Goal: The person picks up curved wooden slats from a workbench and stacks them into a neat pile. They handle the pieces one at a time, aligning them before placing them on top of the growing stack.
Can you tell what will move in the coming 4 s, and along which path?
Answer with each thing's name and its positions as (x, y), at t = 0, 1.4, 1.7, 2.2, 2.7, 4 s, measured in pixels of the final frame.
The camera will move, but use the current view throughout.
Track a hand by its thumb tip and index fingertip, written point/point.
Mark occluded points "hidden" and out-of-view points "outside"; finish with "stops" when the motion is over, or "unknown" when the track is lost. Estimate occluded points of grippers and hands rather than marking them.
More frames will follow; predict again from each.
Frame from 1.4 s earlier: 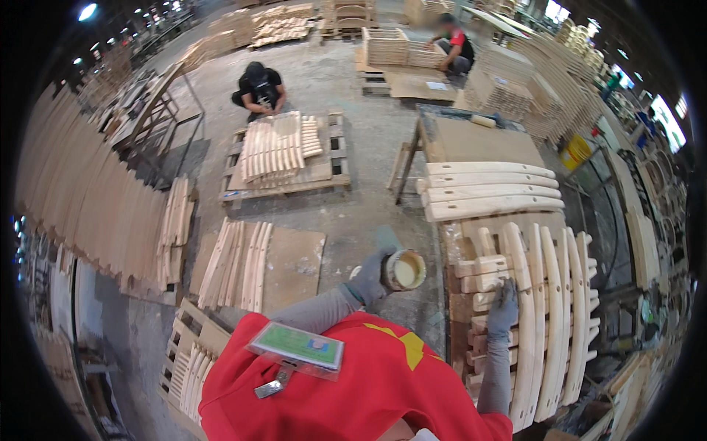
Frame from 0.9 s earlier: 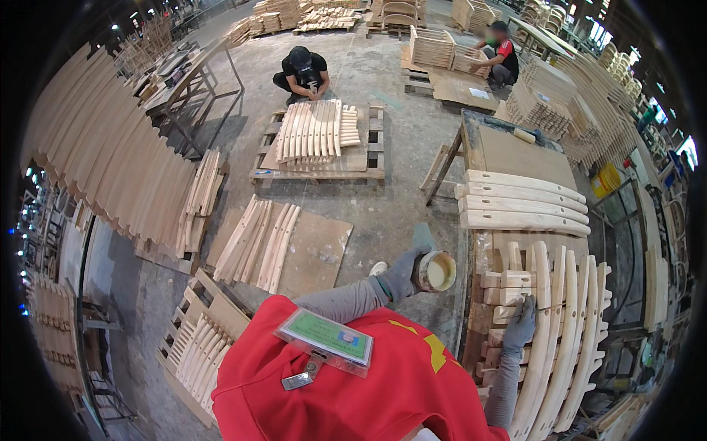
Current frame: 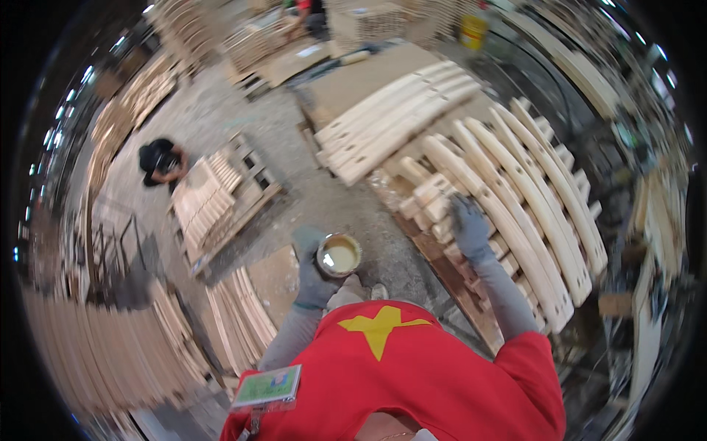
small round cup of yellowish filler: (339, 255) (467, 301) (482, 322) (398, 268) (362, 260) (330, 63)
gray-green flat scraper: (308, 241) (549, 320) (561, 332) (421, 258) (342, 227) (360, 58)
thin applicator stick: hidden (532, 368) (533, 381) (523, 313) (402, 270) hidden
left hand: (318, 243)/(336, 235) (538, 319)/(537, 332) (540, 358)/(552, 344) (418, 273)/(438, 270) (329, 251)/(348, 242) (142, 65)/(140, 71)
right hand: (455, 213)/(453, 197) (529, 362)/(542, 359) (531, 376)/(542, 370) (508, 316)/(511, 306) (392, 250)/(396, 226) (363, 56)/(364, 51)

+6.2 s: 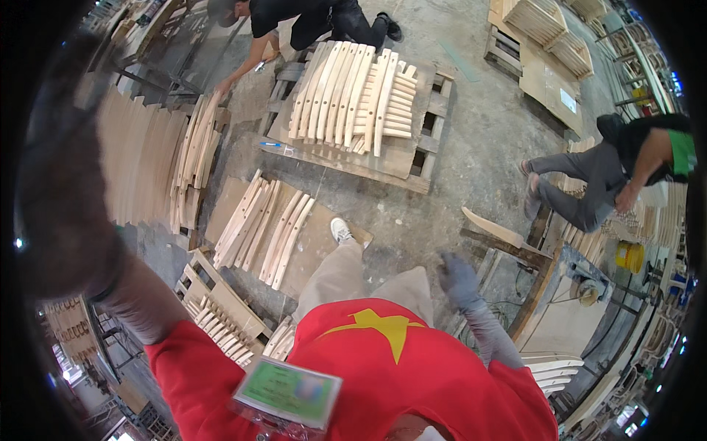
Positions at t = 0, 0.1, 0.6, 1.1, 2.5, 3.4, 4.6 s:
right hand: (442, 270)/(444, 253) (415, 266)/(416, 249) (411, 176)/(424, 160) (388, 125)/(408, 112) (338, 112)/(363, 105) (321, 101)/(325, 101) (336, 94)/(349, 93)

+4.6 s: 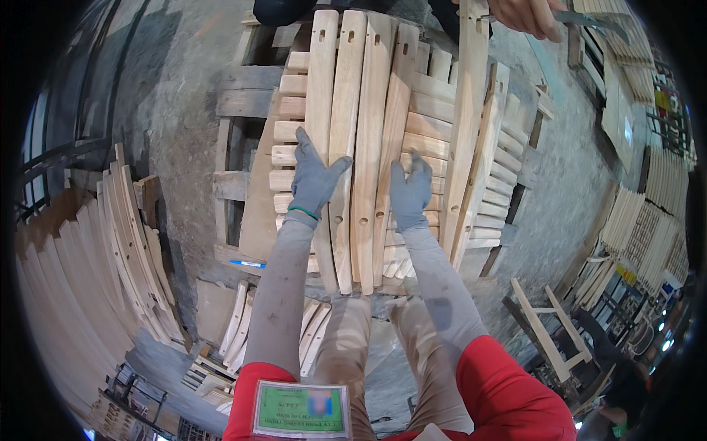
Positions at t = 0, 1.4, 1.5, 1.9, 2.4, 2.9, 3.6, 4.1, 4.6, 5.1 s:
bundle of curved wooden slats: (358, 143) (362, 173) (347, 183) (351, 206) (373, 236) (431, 399) outside outside outside (527, 426)
left hand: (350, 159)/(295, 129) (349, 210)/(340, 201) (359, 250)/(355, 234) (344, 253)/(360, 246) (360, 267)/(367, 258) (423, 416)/(417, 396) outside unknown
right hand: (385, 163)/(410, 153) (361, 197)/(402, 169) (363, 223)/(396, 188) (374, 249)/(395, 218) (396, 250)/(394, 217) (470, 422)/(443, 368) outside outside outside outside

